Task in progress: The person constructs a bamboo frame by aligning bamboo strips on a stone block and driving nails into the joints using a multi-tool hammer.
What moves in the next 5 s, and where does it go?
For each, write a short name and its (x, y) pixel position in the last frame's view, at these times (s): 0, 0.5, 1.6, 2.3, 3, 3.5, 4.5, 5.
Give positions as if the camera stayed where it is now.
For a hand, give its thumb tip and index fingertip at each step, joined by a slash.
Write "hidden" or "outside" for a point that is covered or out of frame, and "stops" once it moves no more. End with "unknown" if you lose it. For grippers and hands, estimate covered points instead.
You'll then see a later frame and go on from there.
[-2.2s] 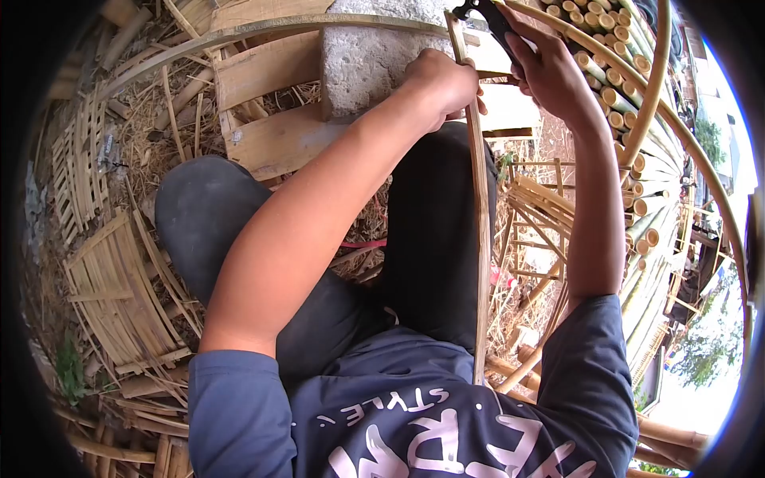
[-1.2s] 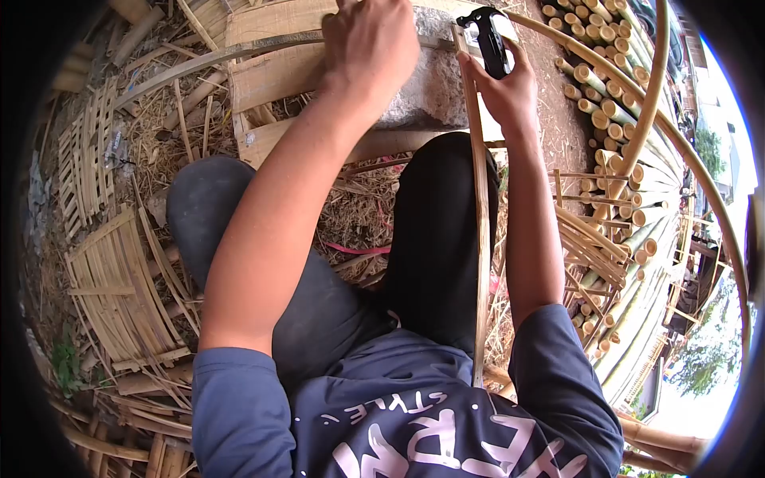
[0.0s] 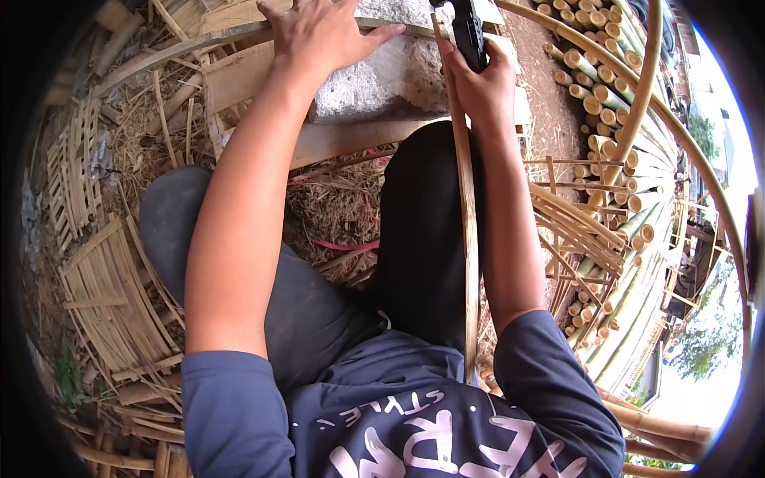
black multi-tool hammer: (467, 29) (469, 29) (468, 25) (463, 23) (525, 8) (529, 13) (536, 8) (473, 20)
long grey-green bamboo strip: (253, 29) (249, 31) (410, 31) (228, 33) (261, 22) (263, 23) (178, 48) (137, 69)
left hand: (402, 24)/outside (408, 29)/outside outside/(365, 6) outside (385, 4)/(373, 5) (392, 5)/outside (388, 2)/outside (381, 1)/(360, 12)
right hand: (443, 47)/(457, 51) (444, 49)/(456, 50) (444, 48)/(454, 55) (447, 44)/(459, 52) (529, 32)/(533, 3) (535, 21)/outside (519, 31)/(519, 5) (506, 15)/outside

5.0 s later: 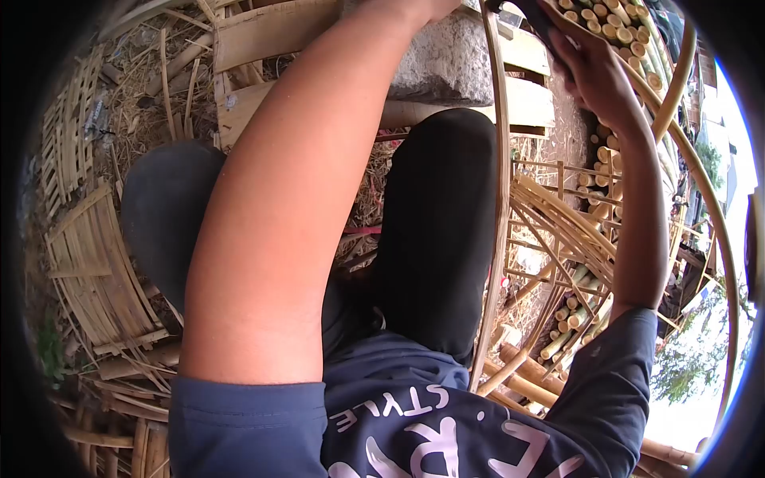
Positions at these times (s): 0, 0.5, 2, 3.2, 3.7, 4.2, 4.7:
black multi-tool hammer: (533, 14) (531, 15) (581, 33) (567, 160) (557, 168) (585, 161) (606, 138)
smooth flat bamboo strip: (502, 185) (502, 185) (502, 185) (505, 230) (486, 229) (479, 225) (479, 225)
long grey-green bamboo strip: (143, 12) (121, 25) outside outside outside outside outside
left hand: outside outside outside outside outside outside (62, 210)/(67, 183)
right hand: (572, 19)/outside (551, 34)/(541, 14) (565, 52)/(574, 21) (545, 191)/(564, 163) (536, 200)/(544, 170) (565, 182)/(566, 158) (602, 135)/(593, 123)

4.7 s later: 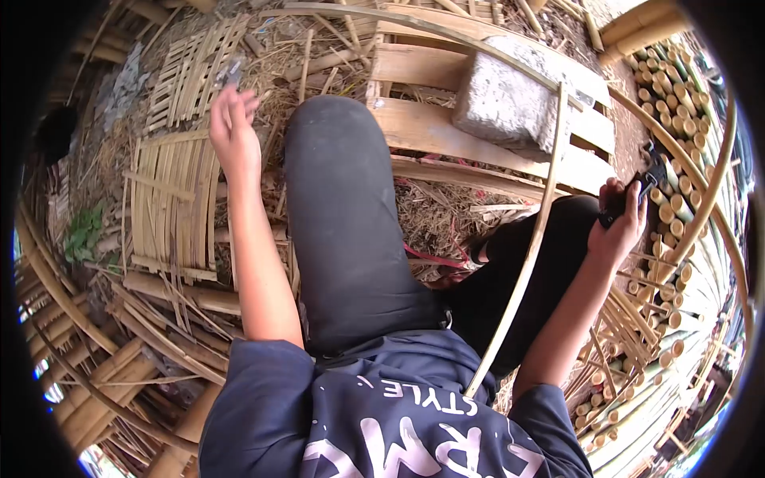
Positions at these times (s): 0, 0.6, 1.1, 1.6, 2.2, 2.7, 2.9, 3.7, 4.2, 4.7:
black multi-tool hammer: (639, 189) (631, 192) (628, 193) (629, 190) (632, 190) (635, 189) (637, 191) (637, 196) (637, 205) (636, 204)
bamboo strip with a knot: hidden hidden hidden (297, 183) (275, 192) (266, 166) (249, 151) (477, 204) (490, 224) (493, 221)
left hand: (231, 94)/(235, 85) (308, 253)/(303, 250) (308, 242)/(299, 229) (308, 241)/(305, 233) (279, 213)/(275, 214) (264, 191)/(272, 191) (250, 183)/(260, 178) (469, 224)/(475, 218) (485, 247)/(485, 241) (488, 248)/(484, 240)
right hand: (635, 184)/(631, 178) (638, 186)/(627, 181) (638, 183)/(627, 178) (635, 182)/(626, 185) (636, 186)/(628, 184) (635, 189)/(629, 189) (634, 192)/(632, 186) (634, 195)/(632, 192) stops

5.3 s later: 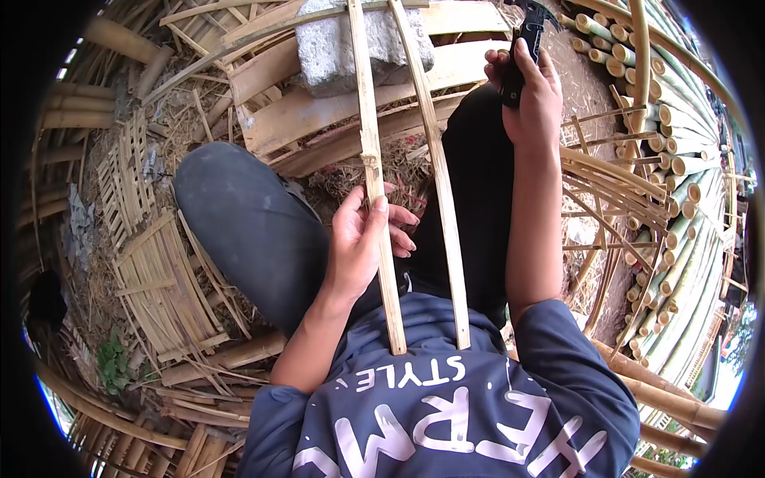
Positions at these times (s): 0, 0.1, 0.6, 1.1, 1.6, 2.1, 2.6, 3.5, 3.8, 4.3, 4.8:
black multi-tool hammer: (524, 45) (524, 45) outside outside (165, 60) (280, 36) outside outside (271, 15) (308, 19) outside
bamboo strip with a knot: (372, 160) (369, 160) (323, 95) (288, 89) (124, 121) (114, 143) (101, 86) (116, 98) (124, 87) (140, 85) (151, 75)
left hand: (381, 198)/(392, 189) (379, 196)/(389, 185) (339, 150)/(341, 116) (127, 156)/(126, 92) unknown
right hand: (521, 44)/(514, 46) (523, 44)/(515, 46) outside (234, 36)/outside (161, 110)/(186, 76) (289, 66)/(303, 41) outside (313, 15)/outside (302, 53)/outside (337, 60)/outside (336, 24)/outside

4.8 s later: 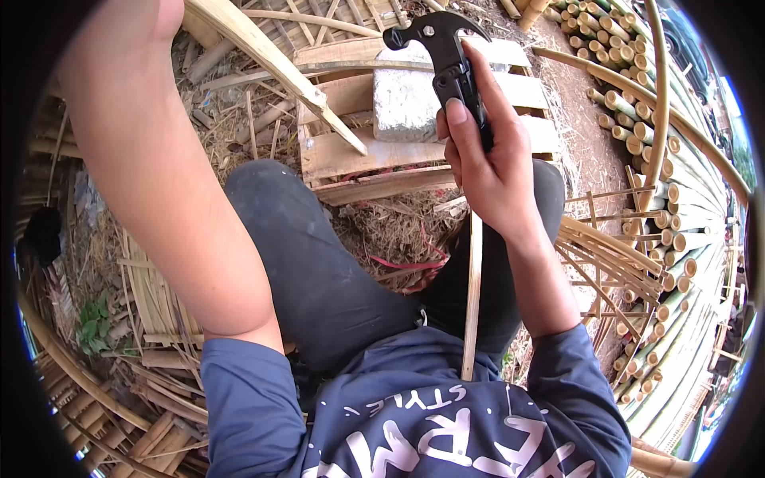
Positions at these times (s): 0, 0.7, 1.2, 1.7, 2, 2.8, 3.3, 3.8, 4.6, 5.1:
black multi-tool hammer: (454, 72) (531, 97) (550, 115) (549, 117) (548, 119) (549, 118) (549, 123) (546, 118) (538, 118) (539, 117)
bamboo strip with a knot: (293, 79) (284, 69) (300, 54) (323, 34) (308, 47) (395, 198) (416, 219) (429, 209) (428, 203) (425, 203)
right hand: (451, 105)/(469, 46) (529, 107)/(537, 85) (549, 117)/(552, 108) (549, 118)/(550, 109) (549, 120)/(546, 109) (547, 119)/(541, 111) (548, 122)/(541, 119) (546, 122)/(537, 113) (535, 122)/(536, 107) (537, 123)/(535, 108)

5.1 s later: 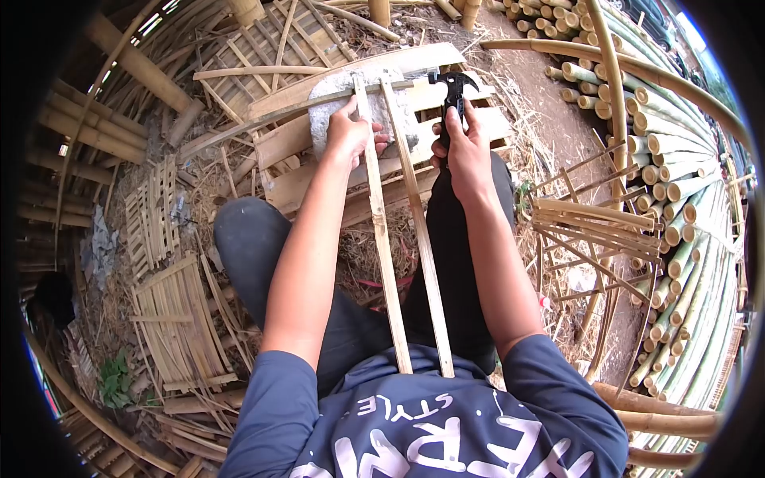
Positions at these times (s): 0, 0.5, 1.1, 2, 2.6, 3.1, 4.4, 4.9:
bamboo strip with a knot: (378, 217) (360, 221) stops
left hand: (367, 119)/(357, 98) (356, 119)/(349, 100) (350, 120)/(339, 103) (349, 121)/(341, 106) (348, 122)/(338, 108) (347, 122)/(337, 108) (347, 122)/(338, 107) (348, 128)/(345, 112)

